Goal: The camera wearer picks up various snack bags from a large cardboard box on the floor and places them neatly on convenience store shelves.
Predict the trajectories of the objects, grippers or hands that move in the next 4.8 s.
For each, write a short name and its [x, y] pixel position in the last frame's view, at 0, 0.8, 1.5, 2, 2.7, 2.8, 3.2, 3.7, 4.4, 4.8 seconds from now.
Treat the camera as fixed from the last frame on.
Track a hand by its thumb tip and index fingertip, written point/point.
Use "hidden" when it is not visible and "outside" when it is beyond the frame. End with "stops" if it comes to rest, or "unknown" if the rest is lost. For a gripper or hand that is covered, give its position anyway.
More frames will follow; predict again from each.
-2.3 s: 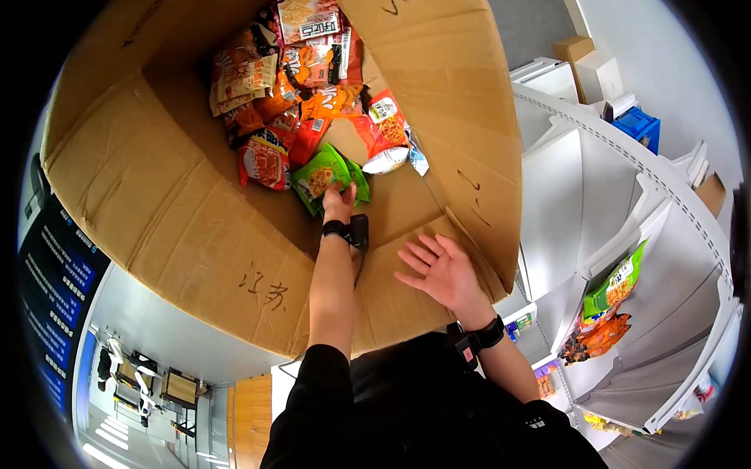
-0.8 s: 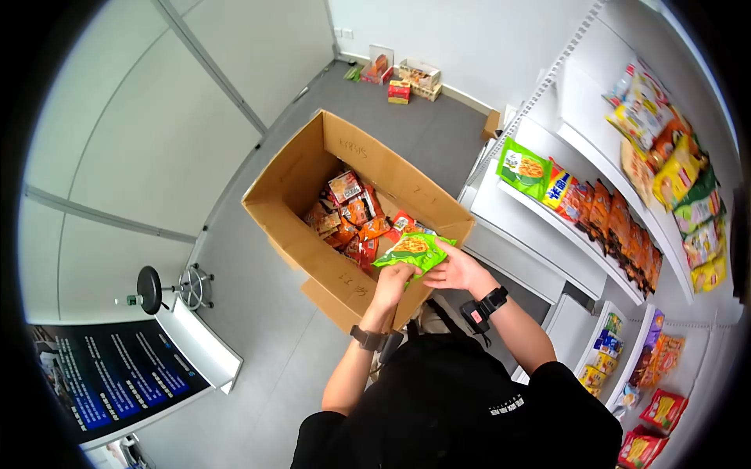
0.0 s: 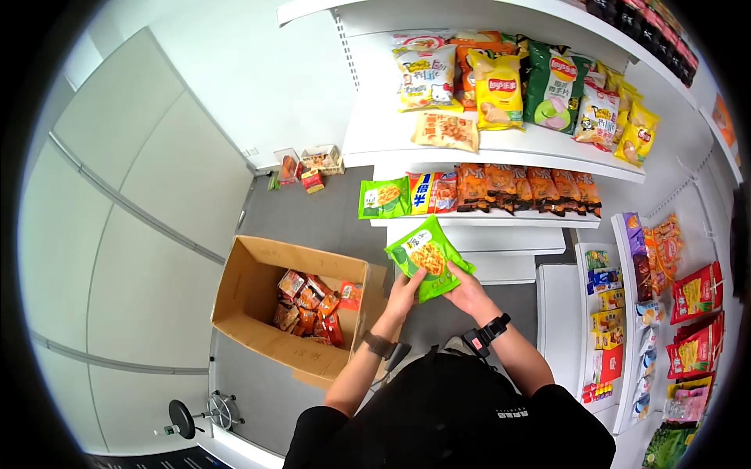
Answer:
green snack bag: [428, 258] [390, 193] [392, 197] [388, 194] stops
left hand: [421, 270]/[422, 267] [379, 186]/[382, 187] [380, 186]/[380, 191] [366, 203]/[362, 209] [311, 327]/[319, 332] [308, 335]/[316, 338] [303, 336]/[312, 340] [328, 341]/[339, 352] [353, 339]/[362, 347] [354, 337]/[358, 336]
right hand: [451, 263]/[441, 258] [471, 232]/[462, 234] [471, 231]/[462, 233] [474, 240]/[464, 243] [411, 272]/[405, 279] [396, 274]/[391, 281] [355, 267]/[357, 272] [343, 279]/[356, 285] [347, 284]/[361, 294] [344, 284]/[356, 294]

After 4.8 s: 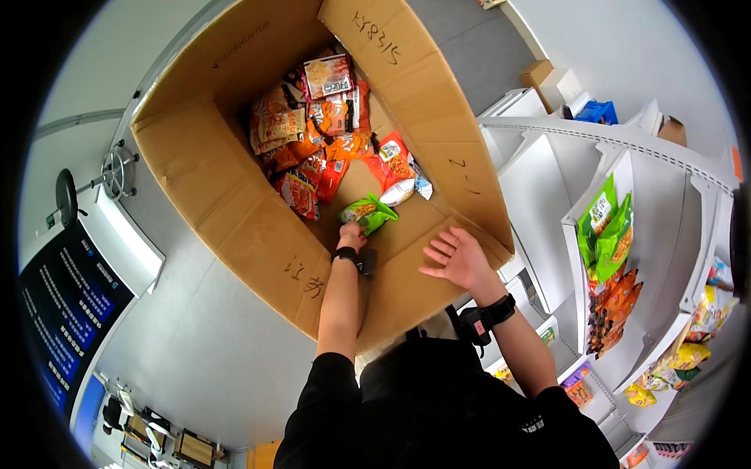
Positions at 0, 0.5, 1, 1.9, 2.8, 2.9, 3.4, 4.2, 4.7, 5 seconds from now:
green snack bag: [368, 215] [369, 186] [369, 177] [394, 202] [571, 367] [577, 361] [616, 331] [617, 253] stops
left hand: [356, 223]/[359, 222] [367, 208]/[365, 211] [380, 190]/[379, 192] [375, 226]/[380, 226] [548, 398]/[541, 370] [557, 385]/[554, 362] [606, 343]/[608, 325] [626, 259]/[621, 248] [626, 270]/[617, 263] [630, 266]/[619, 262]
right hand: [454, 229]/[441, 235] [470, 255]/[449, 254] [476, 253]/[449, 252] [487, 274]/[458, 265] [572, 379]/[570, 359] [578, 378]/[577, 357] [604, 366]/[601, 347] [601, 354]/[596, 340] stops

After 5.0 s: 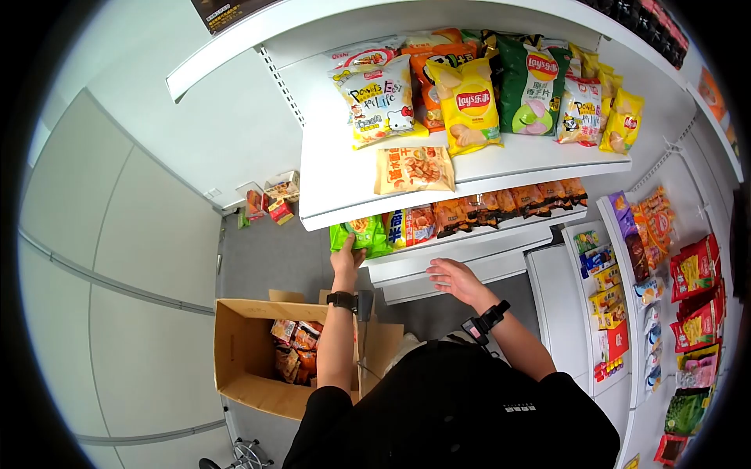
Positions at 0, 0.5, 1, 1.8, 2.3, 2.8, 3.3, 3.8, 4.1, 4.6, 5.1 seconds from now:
red snack bag with yellow and blue label: [315, 379] [315, 379] [315, 379] [315, 379] [315, 379] [315, 379] [315, 379] [315, 379] [316, 382] [328, 379] [309, 356]
left hand: [352, 234]/[355, 241] [354, 237]/[356, 244] [351, 238]/[355, 247] [343, 314]/[353, 320] [315, 383]/[327, 383] [297, 389]/[306, 388] [313, 375]/[322, 375] [327, 371]/[335, 378] [328, 376]/[334, 378] [339, 375]/[344, 375] [315, 356]/[317, 354]
right hand: [440, 262]/[433, 265] [438, 262]/[431, 265] [440, 261]/[432, 264] [427, 289]/[421, 296] [361, 319]/[360, 326] [329, 327]/[331, 333] [328, 322]/[331, 329] [324, 316]/[327, 324] [324, 314]/[326, 324] [322, 315]/[324, 324] [315, 326]/[320, 336]

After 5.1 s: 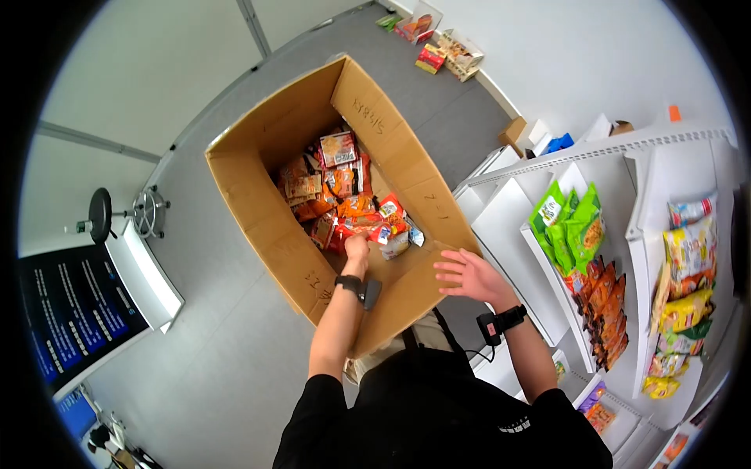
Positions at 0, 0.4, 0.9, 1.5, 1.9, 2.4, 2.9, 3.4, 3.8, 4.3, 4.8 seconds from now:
red snack bag with yellow and blue label: [364, 227] [410, 251] [519, 318] [581, 357] [593, 331] [598, 289] [586, 278] stops
left hand: [366, 231]/[370, 232] [395, 266]/[406, 264] [503, 344]/[506, 343] [555, 370]/[542, 373] [582, 334]/[573, 321] [598, 265]/[610, 249] [597, 266]/[605, 253] [595, 266]/[603, 253] [596, 267]/[605, 253] [594, 284]/[602, 271] [564, 327]/[572, 315]
right hand: [465, 251]/[444, 256] [455, 284]/[428, 288] [527, 332]/[512, 322] [580, 381]/[575, 364] [590, 355]/[585, 340] [612, 301]/[606, 291] [603, 289]/[594, 284] [600, 301]/[605, 298] [587, 298]/[597, 291] [582, 315]/[587, 307] [565, 338]/[570, 327]

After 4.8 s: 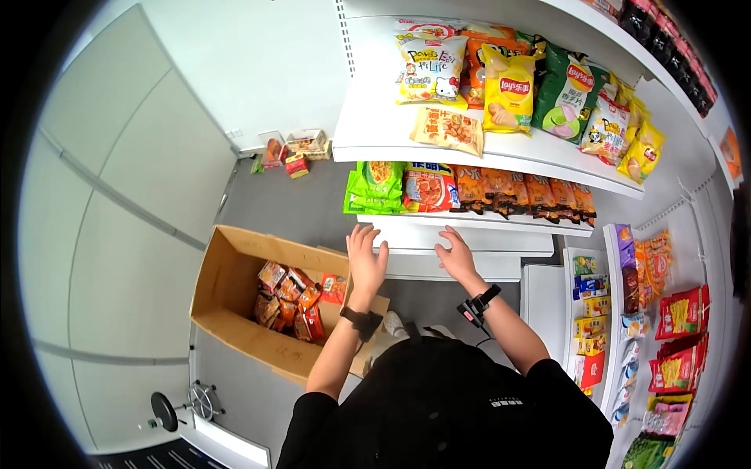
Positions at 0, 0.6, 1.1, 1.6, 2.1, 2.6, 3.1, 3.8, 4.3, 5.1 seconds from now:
red snack bag with yellow and blue label: [309, 324] [309, 324] [309, 324] [309, 324] [309, 324] [309, 324] [310, 325] [308, 320] [297, 297] [290, 304]
left hand: [384, 244]/[378, 232] [351, 347]/[341, 340] [303, 347]/[305, 345] [291, 307]/[305, 310] [303, 319]/[311, 320] [309, 327]/[318, 334] [311, 331]/[318, 335] [315, 323]/[315, 323] [292, 304]/[295, 302] [261, 306]/[272, 300]
right hand: [438, 246]/[441, 235] [405, 303]/[403, 295] [337, 293]/[338, 293] [319, 282]/[322, 288] [313, 286]/[315, 293] [319, 281]/[322, 290] [319, 278]/[321, 287] [313, 276]/[315, 285] [298, 275]/[298, 281] [311, 304]/[305, 286]

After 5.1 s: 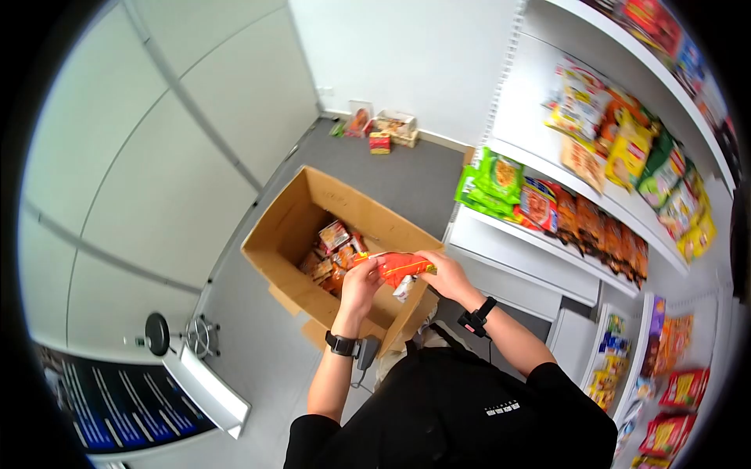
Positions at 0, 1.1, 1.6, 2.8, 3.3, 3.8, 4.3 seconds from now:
red snack bag with yellow and blue label: [397, 267] [544, 208] stops
left hand: [370, 259]/[382, 257] [483, 207]/[475, 198] [487, 201]/[479, 191] [392, 276]/[396, 274] [361, 282]/[369, 285] [336, 257]/[343, 266] [380, 270]/[384, 278]
right hand: [421, 274]/[421, 254] [563, 204]/[557, 205] [558, 200]/[555, 202] [463, 246]/[458, 250] [427, 231]/[423, 236] [395, 200]/[396, 206] [383, 208]/[388, 215]

